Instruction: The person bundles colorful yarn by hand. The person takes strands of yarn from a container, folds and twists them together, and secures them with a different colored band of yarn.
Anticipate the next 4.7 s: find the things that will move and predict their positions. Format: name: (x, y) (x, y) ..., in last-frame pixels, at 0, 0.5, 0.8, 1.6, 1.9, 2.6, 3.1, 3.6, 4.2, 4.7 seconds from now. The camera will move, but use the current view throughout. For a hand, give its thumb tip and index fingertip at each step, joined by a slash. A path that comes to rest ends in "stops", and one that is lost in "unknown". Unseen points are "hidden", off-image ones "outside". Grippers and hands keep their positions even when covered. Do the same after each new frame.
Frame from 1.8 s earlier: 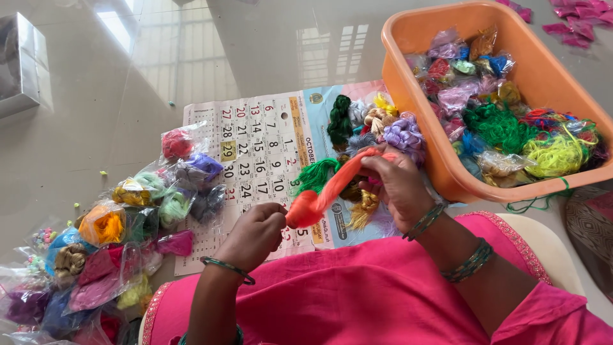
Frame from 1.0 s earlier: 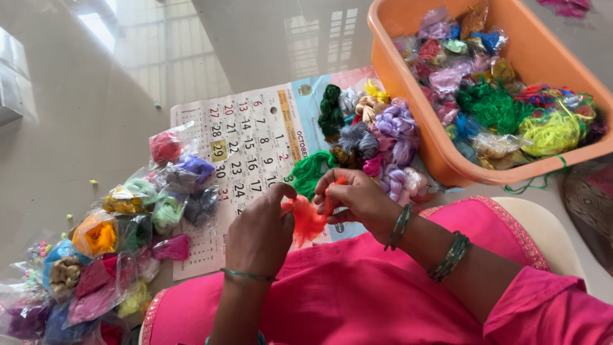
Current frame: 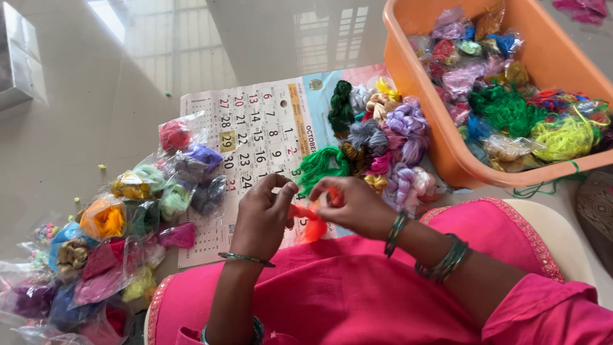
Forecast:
coral orange yarn skein: (313, 219) (329, 189) (343, 181) (319, 181) (310, 178) (298, 195) (318, 203) (317, 205) (299, 196) (289, 190)
left hand: (292, 185)/(293, 192) (275, 210)/(267, 205) (265, 210)/(262, 209) (221, 179)/(231, 188) (216, 178)/(230, 183) (287, 190)/(319, 214) (310, 202)/(299, 186) (297, 192)/(308, 194) (294, 182)/(296, 193) (259, 184)/(266, 199)
right hand: (314, 212)/(316, 201) (397, 133)/(385, 128) (437, 111)/(428, 104) (405, 154)/(402, 147) (401, 161)/(398, 152) (320, 170)/(306, 164) (317, 181)/(311, 186) (317, 171)/(309, 180) (308, 191)/(306, 183) (353, 156)/(353, 152)

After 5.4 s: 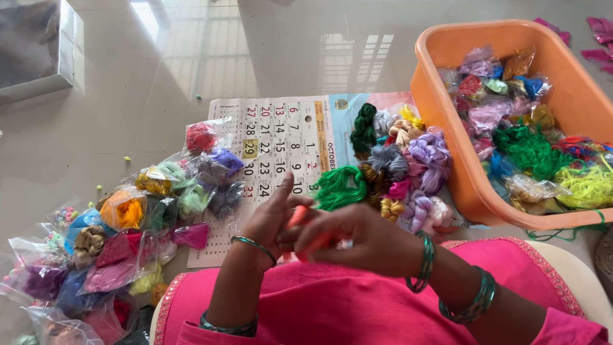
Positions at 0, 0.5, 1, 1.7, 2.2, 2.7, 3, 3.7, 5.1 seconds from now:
coral orange yarn skein: (306, 230) (319, 224) (325, 213) (345, 212) (338, 206) (336, 202) (333, 193) (314, 200) (324, 199)
left hand: (285, 177)/(308, 201) (297, 180)/(327, 206) (300, 184)/(317, 203) (332, 208)/(325, 182) (323, 203)/(320, 197) (316, 197)/(321, 202) (314, 195)/(316, 198) (306, 193)/(316, 198) (321, 198)/(336, 213)
right hand: (316, 254)/(306, 250) (333, 187)/(319, 186) (336, 188)/(324, 184) (344, 181)/(335, 179) (330, 208)/(327, 181) (333, 207)/(319, 199) (341, 191)/(325, 181) (347, 181)/(340, 173) (340, 176)/(331, 173)

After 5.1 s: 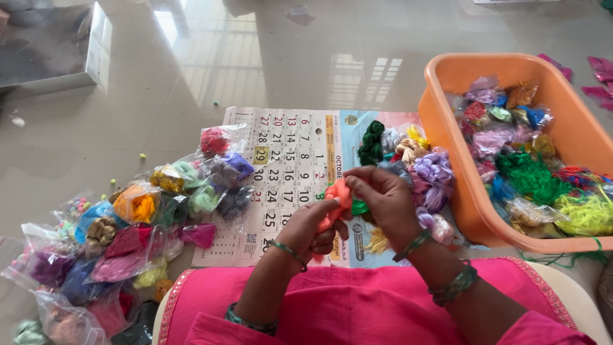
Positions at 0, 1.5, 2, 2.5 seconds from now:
coral orange yarn skein: (335, 201) (370, 170) (321, 164) (337, 159)
left hand: (332, 200)/(345, 216) (292, 189)/(296, 202) (334, 249)/(321, 254) (328, 258)/(320, 261)
right hand: (352, 180)/(344, 176) (361, 165)/(366, 164) (319, 179)/(315, 163) (330, 153)/(334, 150)

